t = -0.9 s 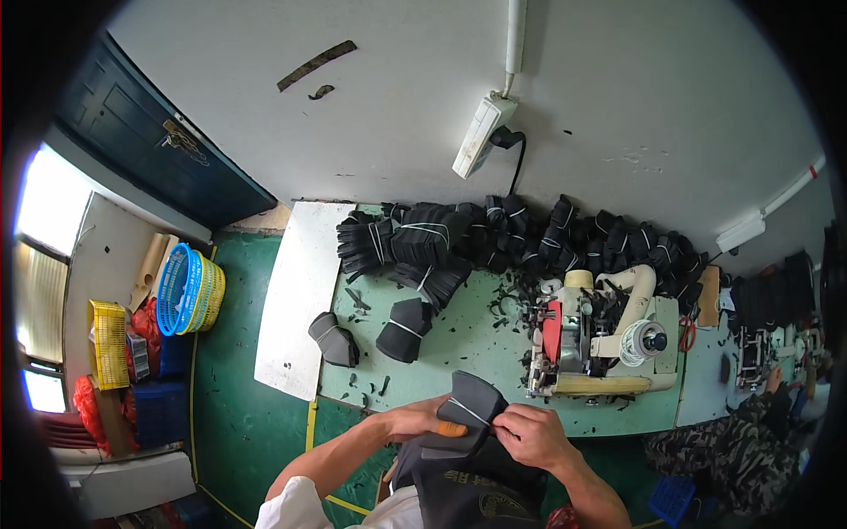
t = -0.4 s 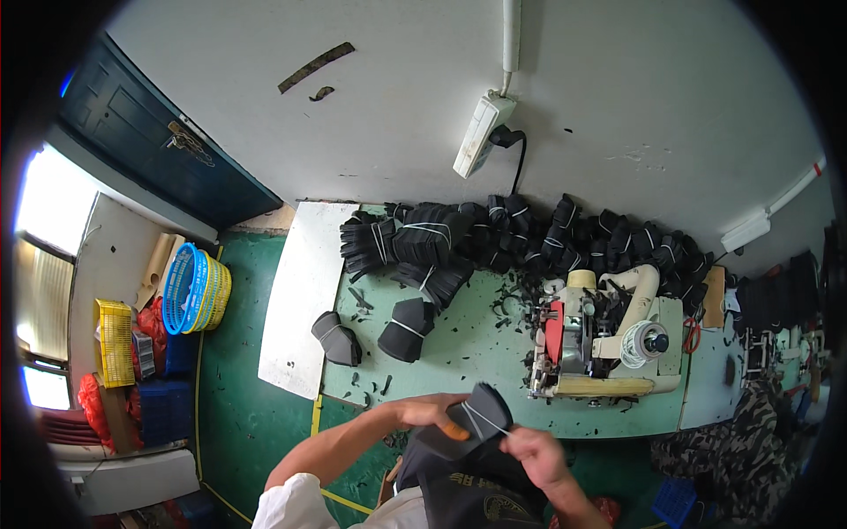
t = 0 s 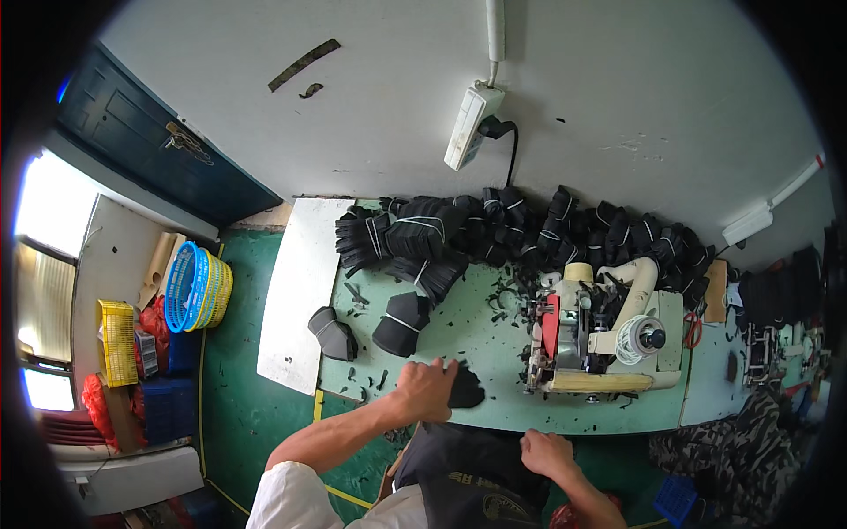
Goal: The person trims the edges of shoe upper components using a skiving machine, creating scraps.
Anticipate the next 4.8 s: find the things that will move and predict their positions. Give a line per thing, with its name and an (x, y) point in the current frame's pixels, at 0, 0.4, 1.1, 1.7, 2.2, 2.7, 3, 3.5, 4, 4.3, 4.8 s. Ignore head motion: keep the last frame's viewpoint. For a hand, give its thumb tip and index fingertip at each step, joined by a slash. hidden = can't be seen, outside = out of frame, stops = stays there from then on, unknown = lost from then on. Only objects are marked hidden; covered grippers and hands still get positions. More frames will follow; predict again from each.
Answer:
stack of black shoe upper pieces: (462, 387) (463, 386) (457, 373) (438, 377) (439, 376) (420, 366) (409, 370) (411, 376) (378, 382) (396, 380) (405, 381)
white elastic band: (536, 412) (576, 406) hidden hidden hidden hidden hidden (578, 408) stops
tied bundle of black and grey shoe pieces: (401, 324) (401, 324) (401, 324) (401, 324) (401, 324) (395, 315) (385, 299) stops
left hand: (440, 412)/(454, 368) (467, 396)/(465, 382) (452, 407)/(423, 368) (453, 401)/(431, 369) (453, 401)/(430, 369) (419, 374)/(406, 356) (414, 381)/(395, 358) (421, 395)/(402, 367) (389, 395)/(368, 380) (413, 405)/(397, 380) (407, 393)/(404, 385)
right hand: (533, 436)/(533, 443) (558, 417)/(561, 415) (457, 390)/(494, 376) (443, 384)/(463, 379) (450, 382)/(459, 380) (493, 374)/(505, 358) (430, 377)/(450, 369) (425, 383)/(438, 377) (403, 383)/(420, 367) (404, 393)/(418, 392) (446, 388)/(448, 387)

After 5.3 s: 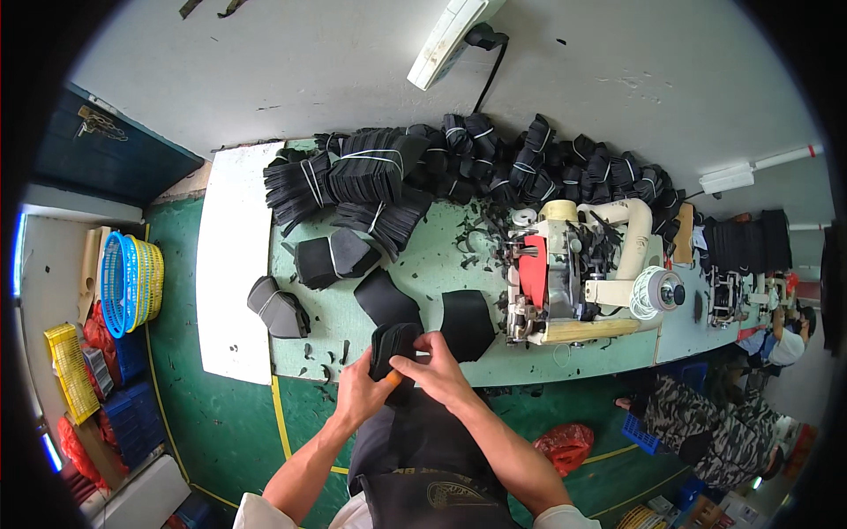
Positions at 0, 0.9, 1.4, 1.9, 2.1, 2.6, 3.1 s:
stack of black shoe upper pieces: (393, 350) (353, 352) (384, 353) (388, 304) stops
smaller stack of black shoe upper pieces: (466, 324) (466, 324) (466, 324) (456, 325) (452, 326) (447, 323) (470, 390)
left hand: (399, 369)/(383, 352) (363, 368)/(354, 349) (394, 374)/(382, 345) (375, 308)/(362, 287) (375, 314)/(353, 289) (441, 364)/(422, 334) (461, 381)/(461, 325)
right hand: (398, 359)/(420, 339) (365, 349)/(387, 331) (392, 352)/(397, 348) (473, 322)/(492, 311) (462, 322)/(497, 309) (443, 336)/(470, 328) (486, 397)/(461, 375)

